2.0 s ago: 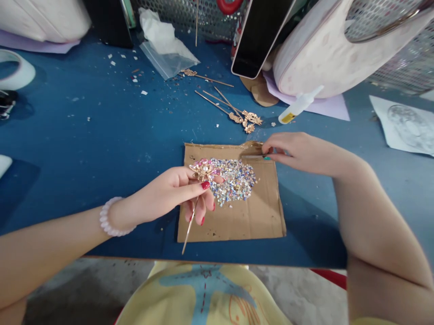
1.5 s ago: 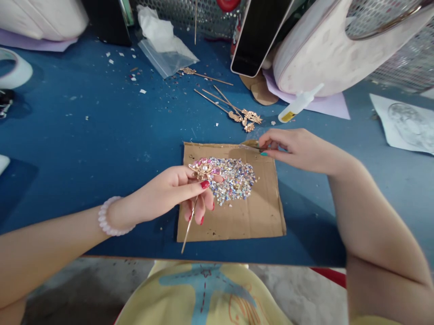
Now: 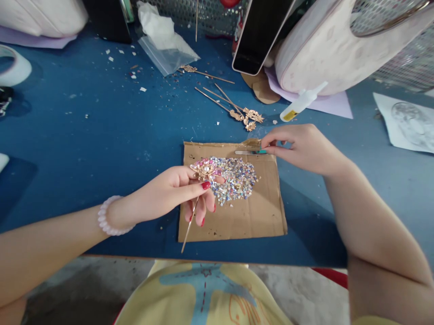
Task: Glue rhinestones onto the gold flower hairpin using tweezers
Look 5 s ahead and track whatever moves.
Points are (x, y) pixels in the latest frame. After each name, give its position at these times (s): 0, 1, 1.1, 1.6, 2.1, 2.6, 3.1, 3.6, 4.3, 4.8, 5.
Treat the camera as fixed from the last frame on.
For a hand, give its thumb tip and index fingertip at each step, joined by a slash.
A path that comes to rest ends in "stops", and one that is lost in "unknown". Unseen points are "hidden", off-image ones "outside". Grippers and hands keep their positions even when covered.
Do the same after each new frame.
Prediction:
metal tweezers: (255, 153) (256, 151) (256, 151) (256, 149) (257, 150) (255, 148) (256, 152) (260, 142) (276, 124) stops
right hand: (266, 147)/(263, 151) (260, 151)/(258, 155) (259, 153)/(257, 155) (261, 147)/(256, 152) (262, 150)/(258, 152) (263, 145)/(251, 149) (262, 145)/(256, 150) (266, 140)/(257, 144) (275, 131)/(272, 126) (273, 131)/(269, 133) (272, 131)/(272, 131)

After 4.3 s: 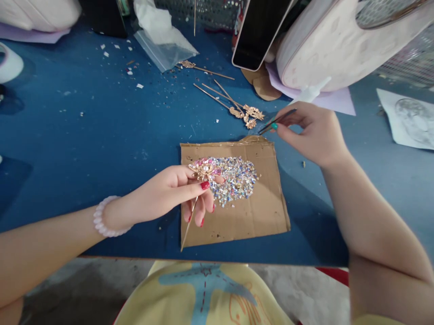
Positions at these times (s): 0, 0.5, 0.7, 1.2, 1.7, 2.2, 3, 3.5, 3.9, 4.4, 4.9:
metal tweezers: (277, 121) (278, 121) (278, 121) (282, 124) (287, 128) (292, 128) (257, 252) (250, 255) (250, 258) (242, 252) (235, 246)
left hand: (214, 195)/(209, 211) (214, 196)/(209, 211) (214, 196)/(209, 211) (212, 197)/(208, 211) (215, 196)/(208, 212) (213, 193)/(208, 209) (209, 185)/(209, 206) (211, 186)/(205, 209) (211, 185)/(205, 208) (212, 187)/(206, 206) (211, 183)/(207, 205)
right hand: (275, 128)/(272, 123) (273, 129)/(270, 130) (273, 129)/(272, 129) (272, 131)/(272, 132) (271, 134)/(276, 138) (270, 131)/(271, 136) (234, 272)/(234, 257) (228, 275)/(229, 262) (225, 275)/(227, 261) (226, 279)/(227, 263) (230, 250)/(231, 248)

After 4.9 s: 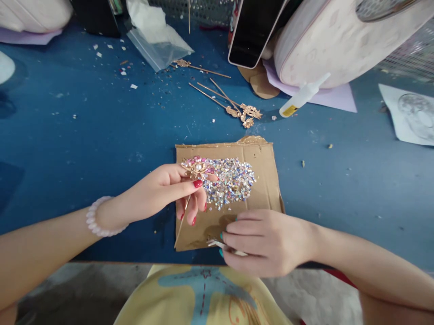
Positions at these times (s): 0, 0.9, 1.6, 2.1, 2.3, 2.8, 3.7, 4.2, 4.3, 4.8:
metal tweezers: (232, 249) (235, 227) (234, 225) (233, 232) (231, 232) (234, 232) (234, 230) (237, 227) (241, 227) (246, 219)
cardboard sheet with rhinestones: (229, 192) (228, 171) stops
right hand: (227, 254)/(228, 251) (229, 230)/(229, 230) (229, 231)/(223, 229) (226, 239)/(221, 237) (224, 238)/(222, 236) (226, 234)/(228, 236) (226, 232)/(231, 236) (228, 232)/(227, 233) (231, 233)/(224, 231) (237, 226)/(230, 226)

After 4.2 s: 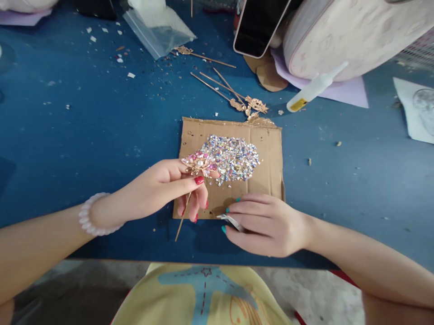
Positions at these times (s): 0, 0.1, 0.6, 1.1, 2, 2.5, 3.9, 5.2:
metal tweezers: (239, 227) (244, 226) (250, 219) (248, 221) (261, 219) (267, 215) (267, 211) hidden
right hand: (229, 231)/(229, 233) (233, 233)/(226, 231) (240, 226)/(232, 226) (236, 227)/(235, 229) (248, 223)/(230, 219) (251, 221)/(226, 207) (245, 204)/(241, 203) unknown

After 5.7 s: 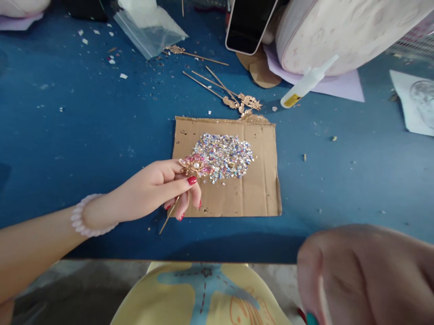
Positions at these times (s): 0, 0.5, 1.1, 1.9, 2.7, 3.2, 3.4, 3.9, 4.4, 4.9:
gold flower hairpin with pink stones: (193, 170) (192, 170) (196, 183) (222, 196) (218, 204) (217, 204) (217, 205) (220, 218) stops
metal tweezers: hidden hidden (274, 169) (256, 167) (253, 172) (253, 174) (254, 174) (252, 183) (257, 187) (255, 189)
left hand: (196, 182)/(195, 203) (200, 187)/(194, 202) (204, 202)/(197, 209) (224, 212)/(225, 216) (222, 216)/(199, 244) (217, 215)/(210, 219) (216, 217)/(212, 222) (216, 229)/(240, 233) (215, 228)/(236, 236) (215, 227)/(236, 236)

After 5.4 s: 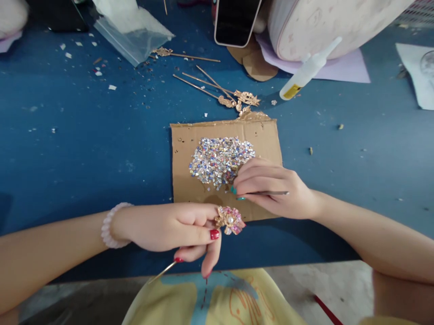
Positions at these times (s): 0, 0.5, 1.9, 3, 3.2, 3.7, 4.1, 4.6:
metal tweezers: (261, 192) (261, 194) (260, 198) (260, 195) (262, 194) (282, 208) (282, 221) (282, 222)
left hand: (225, 232)/(234, 241) (222, 236)/(218, 243) (218, 236)/(225, 239) (222, 232)/(215, 236) (222, 231)/(224, 236) (219, 238)/(217, 239) (220, 235)/(219, 235) (222, 233)/(217, 233)
right hand: (240, 193)/(237, 199) (240, 193)/(238, 199) (239, 198)/(237, 202) (238, 198)/(235, 200) (240, 196)/(236, 198) (242, 215)/(240, 217) (242, 221)/(239, 224) (242, 224)/(238, 223)

